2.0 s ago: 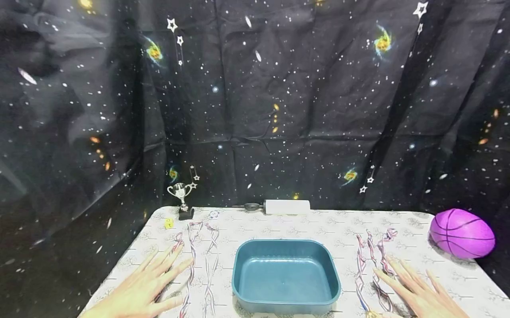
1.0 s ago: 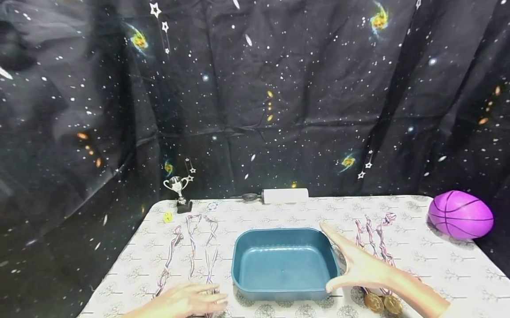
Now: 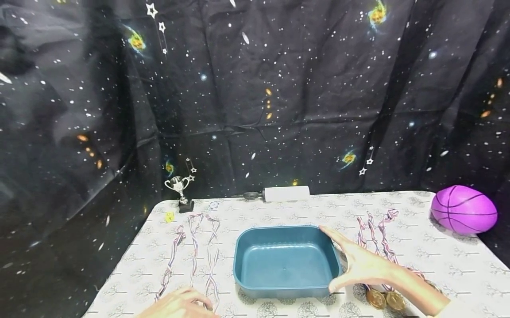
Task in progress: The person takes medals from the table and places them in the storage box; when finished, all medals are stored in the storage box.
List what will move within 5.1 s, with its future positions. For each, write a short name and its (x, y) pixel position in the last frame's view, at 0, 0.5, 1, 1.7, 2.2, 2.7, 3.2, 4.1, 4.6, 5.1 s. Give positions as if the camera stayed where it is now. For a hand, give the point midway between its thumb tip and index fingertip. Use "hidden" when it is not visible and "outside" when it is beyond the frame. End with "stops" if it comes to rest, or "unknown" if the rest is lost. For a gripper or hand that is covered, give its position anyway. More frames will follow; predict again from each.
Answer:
gold medal with striped ribbon: (212, 292) (211, 297) (202, 227) (193, 137) (192, 107) (212, 122) (253, 197) (298, 255) (310, 254) (315, 251)
left hand: outside (209, 316) (197, 223) (192, 142) (195, 114) (213, 127) (247, 194) (290, 252) (303, 254) (307, 253)

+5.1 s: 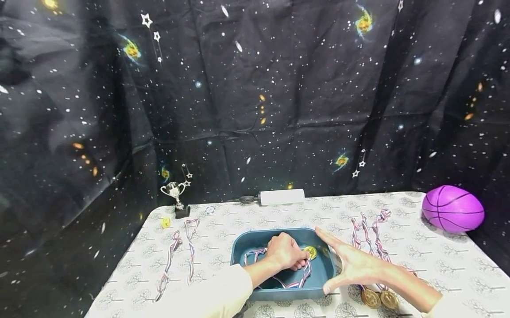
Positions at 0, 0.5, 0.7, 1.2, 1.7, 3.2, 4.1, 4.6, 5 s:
bronze medal with striped ribbon: (190, 276) (190, 276) (190, 276) (190, 276) (190, 276) (190, 276) outside (195, 285) (198, 249)
left hand: (302, 254) (289, 245) (269, 236) (211, 246) (193, 296) outside (182, 313) (189, 280) (192, 247)

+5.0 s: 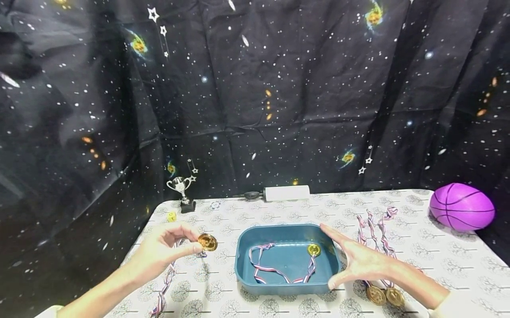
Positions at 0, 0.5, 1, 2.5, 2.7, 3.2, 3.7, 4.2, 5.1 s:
bronze medal with striped ribbon: (207, 242) (210, 194) (214, 147) (273, 225) (284, 234) (307, 245) (309, 247) (307, 248) (304, 249)
left hand: (199, 242) (202, 198) (209, 158) (265, 219) (275, 229) (296, 242) (300, 247) (299, 249) (291, 243)

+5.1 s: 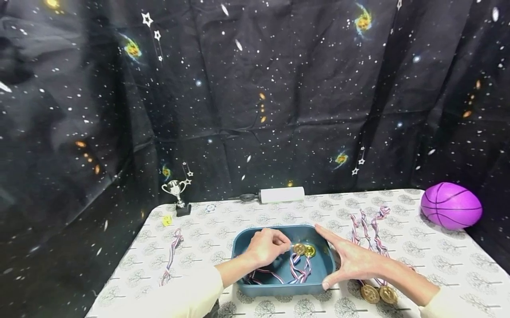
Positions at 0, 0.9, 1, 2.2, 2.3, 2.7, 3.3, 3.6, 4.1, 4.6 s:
silver medal with striped ribbon: (166, 276) (166, 276) (166, 276) (166, 276) (166, 276) (166, 276) (166, 276) (166, 276) (155, 315) (158, 316)
left hand: (286, 244) (244, 230) (236, 232) (161, 303) (158, 306) outside outside outside (164, 317) outside

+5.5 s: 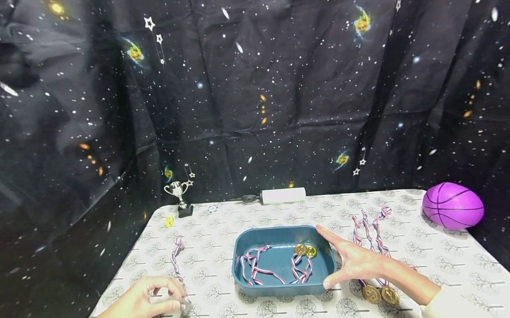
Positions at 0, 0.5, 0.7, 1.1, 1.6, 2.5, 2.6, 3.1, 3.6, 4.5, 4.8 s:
silver medal with striped ribbon: (185, 307) (193, 248) (197, 223) (205, 184) (222, 139) (243, 178) (248, 191) (280, 234) (301, 247) (295, 249) (295, 251)
left hand: (180, 298) (186, 248) (190, 225) (198, 191) (219, 147) (237, 179) (242, 192) (271, 235) (291, 247) (288, 248) (286, 248)

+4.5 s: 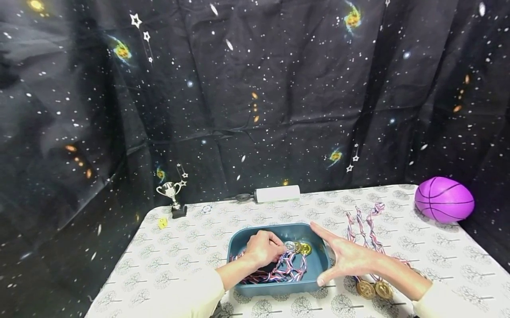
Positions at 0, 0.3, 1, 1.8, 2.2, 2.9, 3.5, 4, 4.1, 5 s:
bronze medal with striped ribbon: (366, 289) (366, 289) (366, 289) (366, 289) (366, 289) (365, 292) (366, 293) (364, 294) (366, 294) (348, 201)
left hand: (282, 247) (280, 247) (245, 226) (229, 252) (232, 253) stops
right hand: (308, 247) (309, 247) (335, 245) (359, 278) (358, 283) (353, 287) (354, 289) (354, 291) (355, 290) (348, 202)

